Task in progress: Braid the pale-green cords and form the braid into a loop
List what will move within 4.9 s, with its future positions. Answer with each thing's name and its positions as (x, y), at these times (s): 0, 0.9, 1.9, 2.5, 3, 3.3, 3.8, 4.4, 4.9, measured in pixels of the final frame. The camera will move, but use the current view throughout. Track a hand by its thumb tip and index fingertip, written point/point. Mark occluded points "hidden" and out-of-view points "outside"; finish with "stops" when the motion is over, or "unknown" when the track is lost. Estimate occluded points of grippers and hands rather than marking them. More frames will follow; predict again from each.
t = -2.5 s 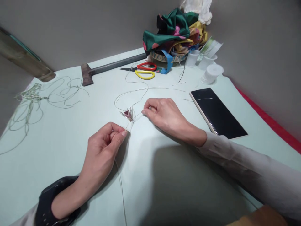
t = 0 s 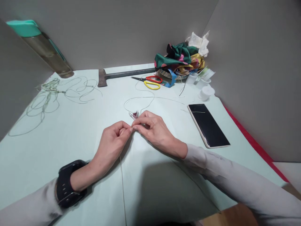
left hand: (136, 127)/(131, 135) (135, 129)/(132, 137) (136, 129)/(133, 136) (136, 130)/(134, 136) (138, 131)/(138, 135) (137, 128)/(136, 134) (136, 126)/(133, 134) (135, 127)/(132, 133) (137, 128)/(133, 134)
right hand: (134, 126)/(131, 128) (188, 142)/(195, 149) (152, 118)/(151, 124) (151, 120)/(149, 124) (137, 129)/(135, 133) (132, 120)/(131, 124) (137, 128)/(135, 129) (138, 126)/(135, 127) (139, 130)/(134, 130)

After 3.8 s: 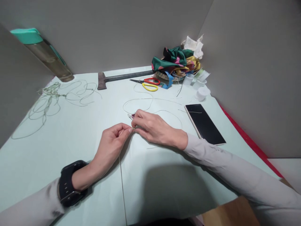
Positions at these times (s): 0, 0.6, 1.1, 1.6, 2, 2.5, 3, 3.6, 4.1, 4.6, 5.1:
right hand: (136, 129)/(134, 129) (136, 126)/(134, 128) (138, 131)/(132, 131) (147, 147)/(145, 151) (240, 91)/(228, 102) (137, 131)/(137, 137) (148, 117)/(146, 122) (148, 125)/(147, 129) (141, 131)/(137, 133) (136, 137)/(131, 129) (138, 134)/(134, 131)

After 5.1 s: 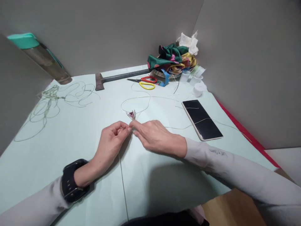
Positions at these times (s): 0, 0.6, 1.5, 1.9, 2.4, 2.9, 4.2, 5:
right hand: (136, 132)/(132, 129) (132, 124)/(130, 128) (147, 138)/(148, 144) (184, 124)/(181, 124) (138, 128)/(140, 134) (150, 116)/(150, 123) (132, 116)/(132, 120) (132, 127)/(136, 129)

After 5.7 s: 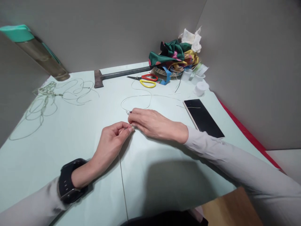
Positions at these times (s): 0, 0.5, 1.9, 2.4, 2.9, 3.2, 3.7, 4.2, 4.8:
right hand: (133, 123)/(131, 125) (133, 127)/(132, 130) (132, 126)/(133, 127) (134, 127)/(132, 130) (131, 129)/(134, 131) (133, 127)/(134, 131) (135, 126)/(134, 127) (140, 130)/(138, 132) (144, 132)/(140, 134)

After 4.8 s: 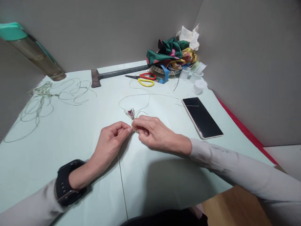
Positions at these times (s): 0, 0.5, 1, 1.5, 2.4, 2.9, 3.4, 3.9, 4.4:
right hand: (142, 131)/(139, 133) (177, 130)/(179, 135) unknown

